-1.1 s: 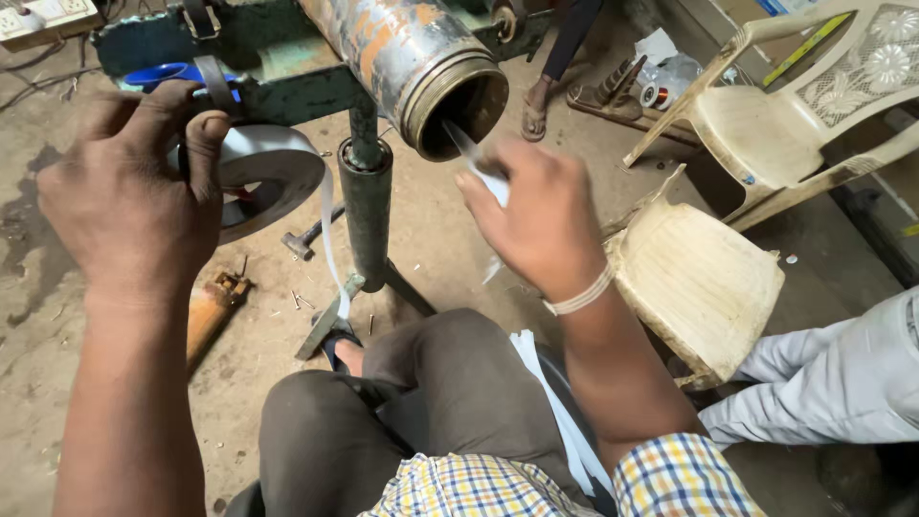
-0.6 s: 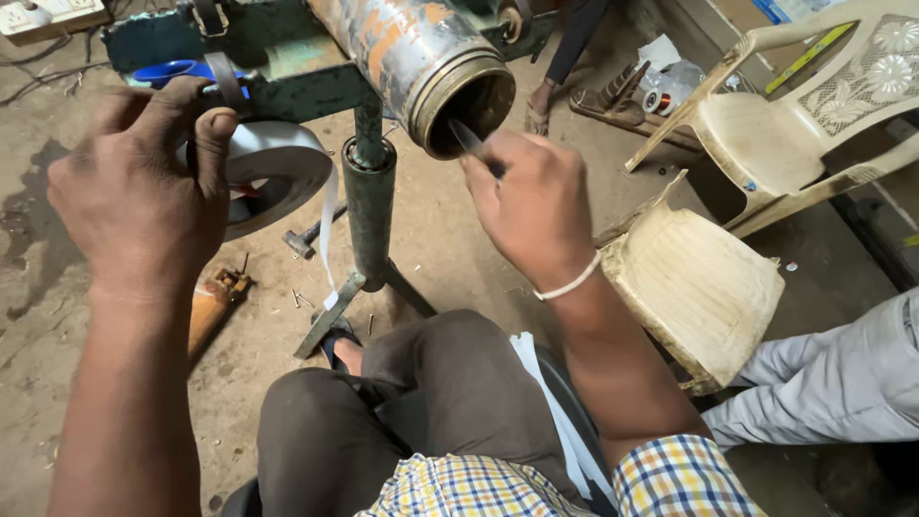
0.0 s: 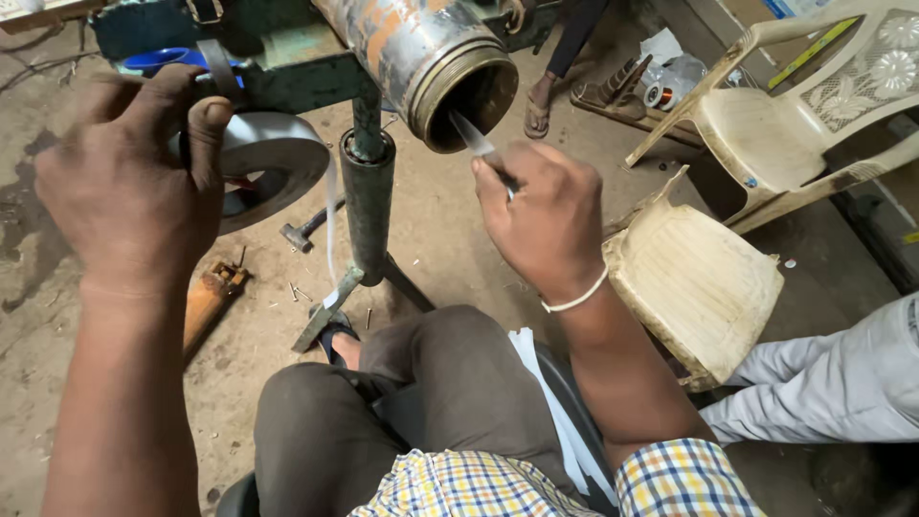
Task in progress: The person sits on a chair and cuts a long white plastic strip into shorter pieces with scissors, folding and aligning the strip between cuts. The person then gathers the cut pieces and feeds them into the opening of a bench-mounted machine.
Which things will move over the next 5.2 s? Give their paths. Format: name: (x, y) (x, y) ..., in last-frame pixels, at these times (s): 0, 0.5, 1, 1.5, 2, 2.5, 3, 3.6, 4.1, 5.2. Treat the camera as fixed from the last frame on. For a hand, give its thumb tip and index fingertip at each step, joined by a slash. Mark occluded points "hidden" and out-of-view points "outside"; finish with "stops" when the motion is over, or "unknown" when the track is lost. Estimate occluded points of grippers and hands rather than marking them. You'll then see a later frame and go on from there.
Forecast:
folded white plastic strip: (480, 145) (487, 154) (481, 154) (470, 139) (466, 134) (467, 134) (467, 133) (467, 132) (456, 130) (455, 127)
left hand: (210, 112)/(187, 81) (209, 121)/(188, 85) (210, 114)/(191, 84) (213, 113)/(197, 88) (212, 114)/(191, 88) (202, 122)/(187, 92) (199, 125)/(183, 85) (191, 126)/(176, 91) (201, 117)/(183, 83) (390, 317)/(395, 293)
right hand: (480, 168)/(491, 170) (489, 180)/(500, 181) (470, 162)/(485, 157) (468, 144)/(478, 149) (475, 155)/(486, 162) (468, 151)/(476, 156) (479, 156)/(494, 145) (486, 159)/(507, 147) (476, 157)/(506, 141) (424, 323)/(431, 324)

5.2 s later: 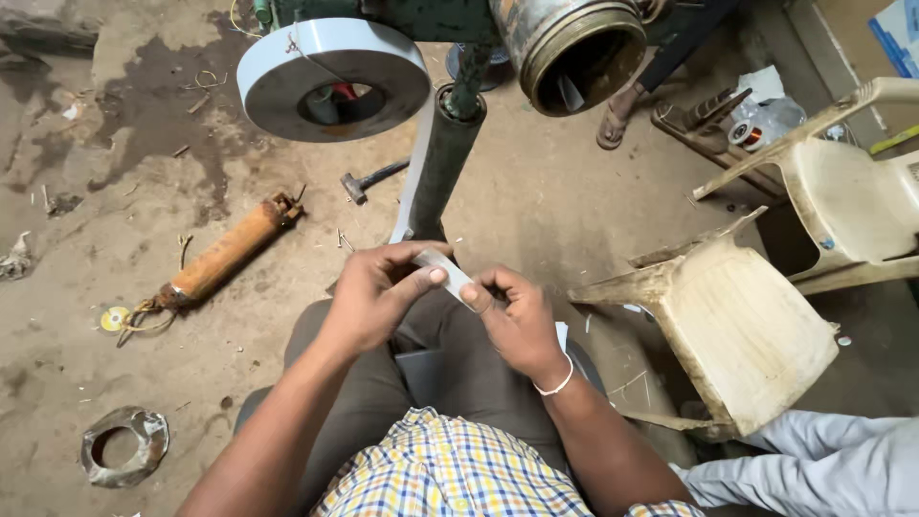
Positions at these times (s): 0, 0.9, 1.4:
folded white plastic strip: (451, 279) (512, 304) (530, 260)
left hand: (437, 272)/(446, 253) (468, 282)/(470, 267) (498, 215)/(504, 202)
right hand: (466, 288)/(471, 292) (491, 306)/(500, 285) (532, 274)/(513, 236)

